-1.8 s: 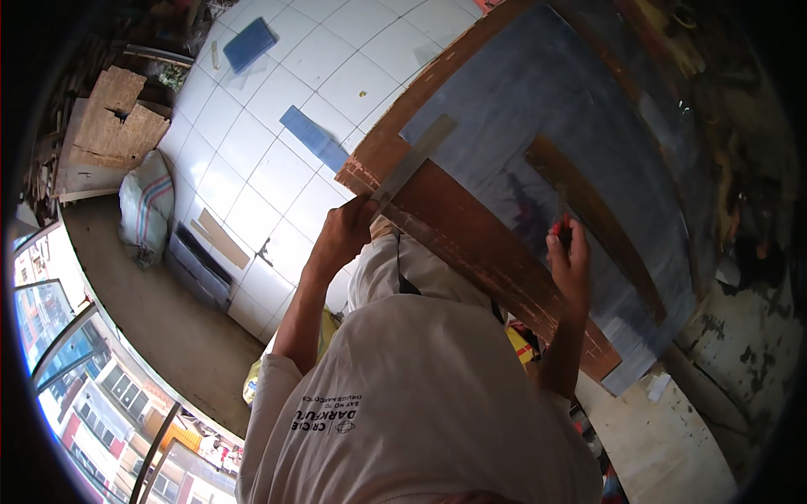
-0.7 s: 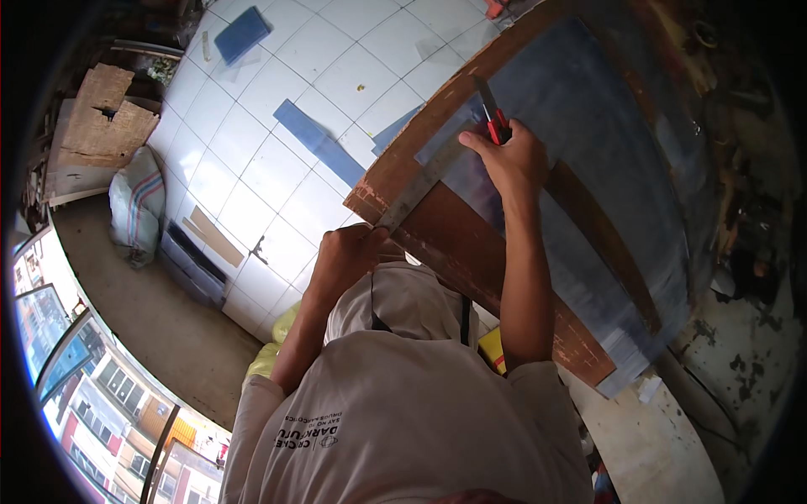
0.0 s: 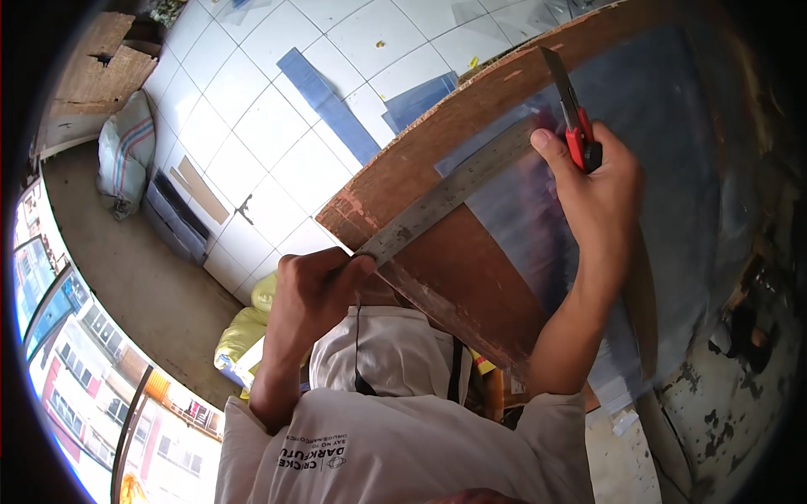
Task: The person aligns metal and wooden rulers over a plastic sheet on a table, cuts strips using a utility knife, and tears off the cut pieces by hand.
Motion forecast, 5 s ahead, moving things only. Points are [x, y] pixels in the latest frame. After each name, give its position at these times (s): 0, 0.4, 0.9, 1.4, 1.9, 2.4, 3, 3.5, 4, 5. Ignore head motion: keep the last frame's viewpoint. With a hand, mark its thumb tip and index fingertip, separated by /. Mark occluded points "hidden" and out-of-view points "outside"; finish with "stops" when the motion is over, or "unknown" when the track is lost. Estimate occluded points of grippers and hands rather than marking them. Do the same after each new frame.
long steel ruler: [385, 246] [377, 241] [375, 238] [376, 236] [375, 236] [375, 235] [374, 234] [375, 233] [376, 231] [352, 242]
left hand: [365, 260]/[355, 280] [361, 252]/[349, 273] [359, 252]/[350, 271] [358, 251]/[349, 270] [359, 250]/[352, 268] [358, 249]/[351, 268] [358, 250]/[347, 275] [359, 250]/[346, 274] [358, 248]/[344, 265] [471, 155]/[472, 133]
right hand: [534, 133]/[565, 155] [536, 129]/[565, 148] [534, 127]/[563, 143] [534, 126]/[562, 141] [534, 123]/[559, 140] [537, 125]/[562, 143] [536, 124]/[565, 151] [535, 125]/[561, 146] [533, 125]/[560, 141] [530, 127]/[561, 150]

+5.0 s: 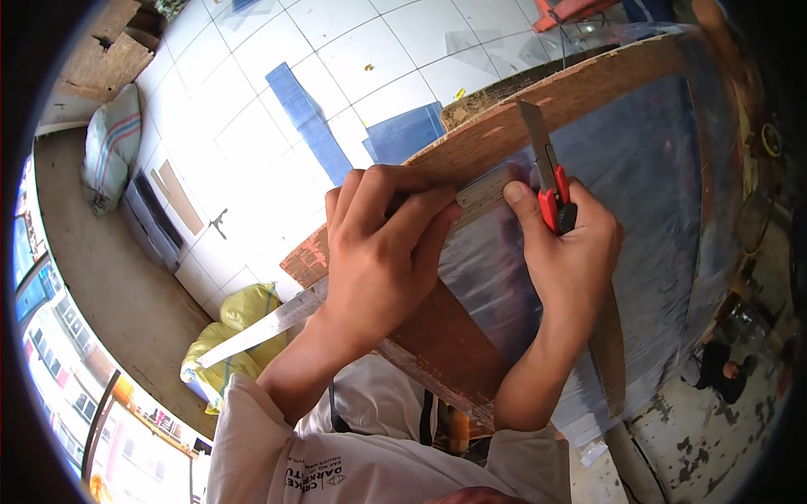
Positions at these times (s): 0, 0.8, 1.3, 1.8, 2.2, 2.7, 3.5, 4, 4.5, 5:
long steel ruler: [315, 296] [293, 310] [275, 319] [279, 314] [279, 314] [279, 314] [278, 314] [278, 318] [280, 310] [335, 284]
left hand: [444, 212]/[446, 191] [429, 240]/[423, 194] [394, 282]/[388, 247] [401, 267]/[402, 238] [399, 269]/[395, 235] stops
right hand: [509, 184]/[540, 209] [508, 185]/[537, 206] [513, 187]/[543, 207] [516, 185]/[546, 208] [514, 184]/[544, 206] [513, 184]/[545, 207] [512, 188]/[542, 207] [514, 184]/[545, 215] [509, 184]/[531, 189] [507, 187]/[540, 207]

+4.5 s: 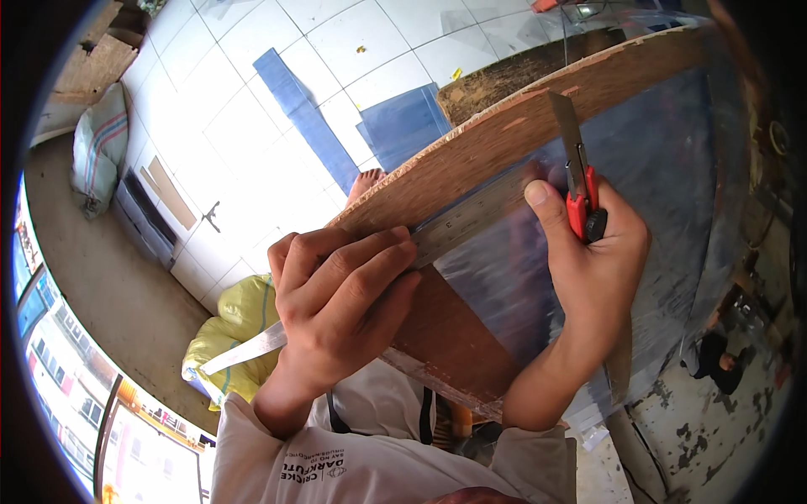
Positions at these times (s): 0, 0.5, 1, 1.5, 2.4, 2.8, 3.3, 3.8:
long steel ruler: [276, 335] [335, 302] [351, 292] [350, 293] [350, 294] [354, 292] stops
red utility knife: [581, 197] [576, 199] [567, 202] [568, 202] [562, 233] [555, 226] [551, 222] [561, 229]
left hand: [401, 277]/[400, 247] [473, 223]/[493, 193] [488, 187]/[497, 170] [492, 190]/[497, 175] [490, 185]/[513, 171] [489, 188]/[515, 169] [482, 191]/[508, 171] [483, 195]/[512, 171]
right hand: [529, 184]/[551, 189] [525, 187]/[560, 209] [524, 190]/[559, 212] [523, 191]/[559, 215] [563, 280]/[567, 210] [571, 271]/[562, 204] [569, 269]/[554, 207] [588, 284]/[563, 221]

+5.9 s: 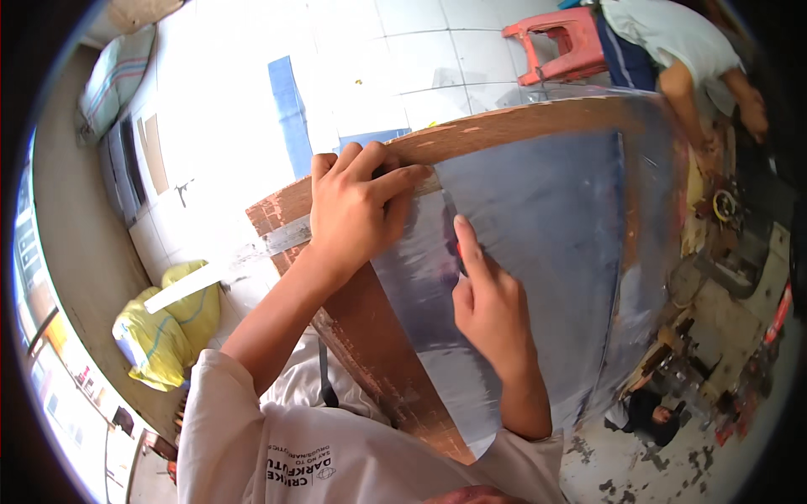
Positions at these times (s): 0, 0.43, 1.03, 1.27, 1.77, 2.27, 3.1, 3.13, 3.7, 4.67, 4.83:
long steel ruler: [298, 232] [238, 496] [237, 327] [206, 334] [280, 466] outside [550, 436] [556, 433] [583, 443] outside outside
red utility knife: [455, 242] [477, 188] [477, 177] [494, 217] [409, 417] [376, 445] [383, 467] [386, 467] [437, 478] [485, 412] [485, 412]
left hand: [404, 184]/[422, 174] [415, 171]/[403, 159] [265, 248]/[262, 237] [237, 250]/[230, 258] [247, 314]/[236, 308] [491, 358]/[467, 350] [573, 309]/[578, 308] [576, 309]/[582, 306] [591, 353]/[580, 337] [354, 383]/[368, 382] [320, 364]/[326, 359]
right hand: [476, 279]/[469, 219] [436, 182]/[466, 189] [432, 172]/[454, 186] [446, 203]/[464, 218] [414, 401]/[412, 398] [389, 441]/[380, 440] [394, 465]/[385, 463] [396, 466]/[387, 463] [447, 471]/[442, 470] [504, 397]/[530, 391] [521, 384]/[544, 374]

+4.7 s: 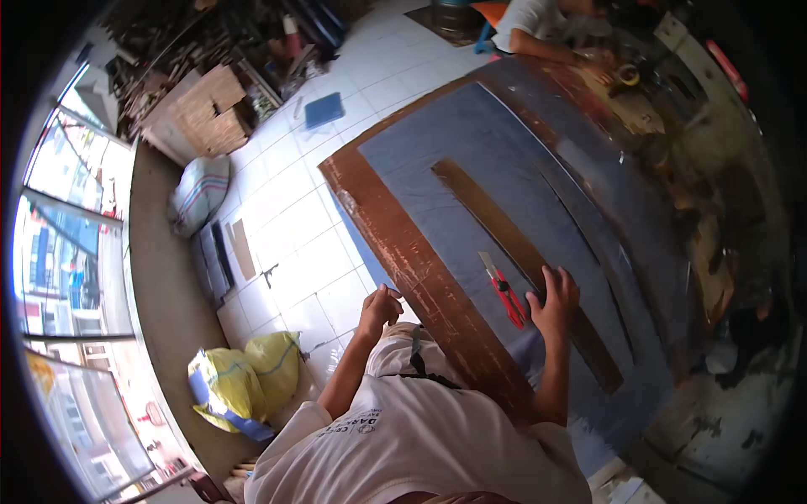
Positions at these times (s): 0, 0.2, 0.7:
long steel ruler: [589, 247] [589, 247] [577, 234]
left hand: [382, 284]/[399, 298] [365, 309]/[373, 315] [371, 394]/[372, 396]
right hand: [530, 293]/[545, 268] [543, 279]/[556, 257] [608, 246]/[615, 237]

